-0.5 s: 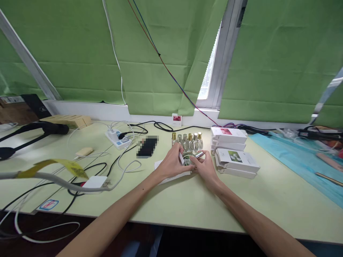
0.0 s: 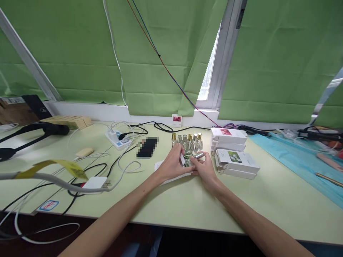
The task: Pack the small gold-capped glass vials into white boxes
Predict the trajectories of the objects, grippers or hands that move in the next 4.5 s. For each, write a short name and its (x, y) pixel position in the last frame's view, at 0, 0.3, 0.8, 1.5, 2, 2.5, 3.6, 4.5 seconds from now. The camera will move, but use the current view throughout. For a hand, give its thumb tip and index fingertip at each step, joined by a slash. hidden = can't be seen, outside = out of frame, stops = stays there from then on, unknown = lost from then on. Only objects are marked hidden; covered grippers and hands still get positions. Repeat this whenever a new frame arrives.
white box with green picture: (176, 168) (181, 168) stops
left hand: (193, 166)/(183, 156) (194, 172)/(186, 157) (191, 174)/(188, 155) (193, 170)/(187, 156) stops
right hand: (189, 156)/(198, 154) (196, 152)/(204, 149) (198, 152)/(206, 147) (195, 153)/(202, 150) (194, 154)/(200, 152) (193, 154)/(199, 153) (191, 155)/(197, 154) (192, 154)/(194, 156)

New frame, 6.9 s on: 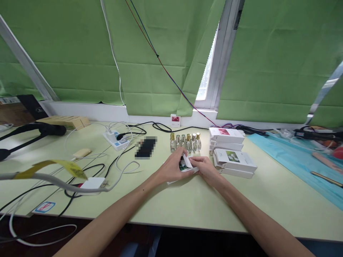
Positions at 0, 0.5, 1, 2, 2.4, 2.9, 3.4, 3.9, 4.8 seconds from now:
white box with green picture: (182, 168) (182, 169) (182, 168) (180, 161) (180, 160) (181, 161) (185, 160) stops
left hand: (194, 171)/(188, 157) (194, 171)/(188, 157) (194, 171)/(188, 157) (191, 159)/(179, 150) (189, 160)/(178, 151) (190, 162)/(180, 150) (188, 159)/(181, 153) (176, 147)/(176, 150) (176, 148)/(176, 151)
right hand: (188, 159)/(185, 162) (187, 159)/(185, 163) (186, 159)/(186, 164) (189, 150)/(185, 148) (185, 159)/(185, 150) (188, 159)/(188, 151) (195, 155)/(194, 146) (194, 156)/(192, 147) (200, 148)/(194, 143)

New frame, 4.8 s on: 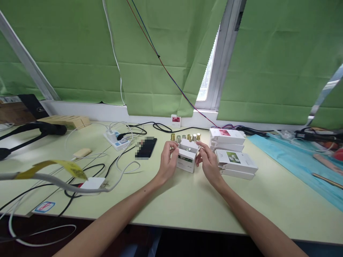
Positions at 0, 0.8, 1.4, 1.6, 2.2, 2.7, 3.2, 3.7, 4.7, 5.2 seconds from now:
left hand: (177, 148)/(177, 151) (178, 149)/(183, 148) (179, 148)/(184, 150) (179, 147)/(184, 150) (178, 148)/(186, 148) (178, 149)/(187, 148) (179, 149)/(181, 145) (180, 148)/(182, 146) (182, 149)/(184, 149) (182, 149)/(186, 150)
right hand: (201, 148)/(195, 144) (196, 149)/(195, 147) (196, 150)/(196, 147) (196, 150)/(197, 144) (197, 151)/(191, 146) (198, 152)/(189, 149) (200, 150)/(197, 151) (201, 149)/(196, 154) (199, 149)/(201, 148) (197, 149)/(196, 149)

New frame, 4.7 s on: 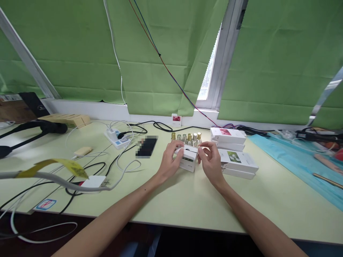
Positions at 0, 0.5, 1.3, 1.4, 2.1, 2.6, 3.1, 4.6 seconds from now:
right hand: (199, 148)/(201, 147) (198, 148)/(196, 148) (198, 149)/(192, 151) (197, 149)/(191, 152) (199, 148)/(197, 143) (197, 149)/(193, 148) stops

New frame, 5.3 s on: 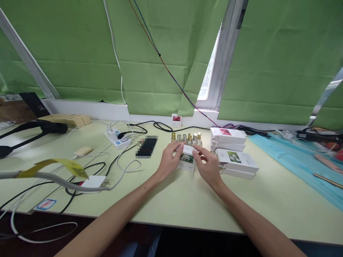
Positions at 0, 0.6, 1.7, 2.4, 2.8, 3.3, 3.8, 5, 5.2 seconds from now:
white box with green picture: (186, 158) (187, 158) (187, 158) (181, 160) (178, 164) (164, 155) (161, 145) hidden hidden
left hand: (184, 145)/(187, 146) (183, 145)/(187, 147) (186, 148)/(188, 144) (188, 153)/(186, 147) (180, 153)/(183, 155) (196, 182)/(197, 186) (194, 176)/(193, 182) (192, 171)/(188, 182) (193, 171)/(187, 182)
right hand: (194, 152)/(192, 147) (191, 154)/(190, 147) (192, 153)/(191, 147) (186, 167)/(186, 144) (178, 172)/(176, 154) (163, 163)/(161, 148) (159, 147)/(161, 135) (173, 138)/(177, 130) (174, 139)/(177, 133)

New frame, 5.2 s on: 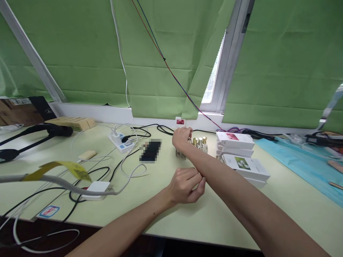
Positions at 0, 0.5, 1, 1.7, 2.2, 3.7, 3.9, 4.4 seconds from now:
left hand: (201, 178)/(196, 190) (200, 177)/(197, 188) (200, 175)/(194, 188) (213, 194)/(199, 198) (213, 195)/(198, 198) (211, 192)/(196, 196) stops
right hand: (179, 143)/(182, 136) (173, 132)/(181, 134) (178, 126)/(181, 131) (183, 159)/(185, 166) (187, 163)/(190, 170) (227, 167)/(227, 159) (224, 165)/(227, 159) (226, 158)/(228, 157)

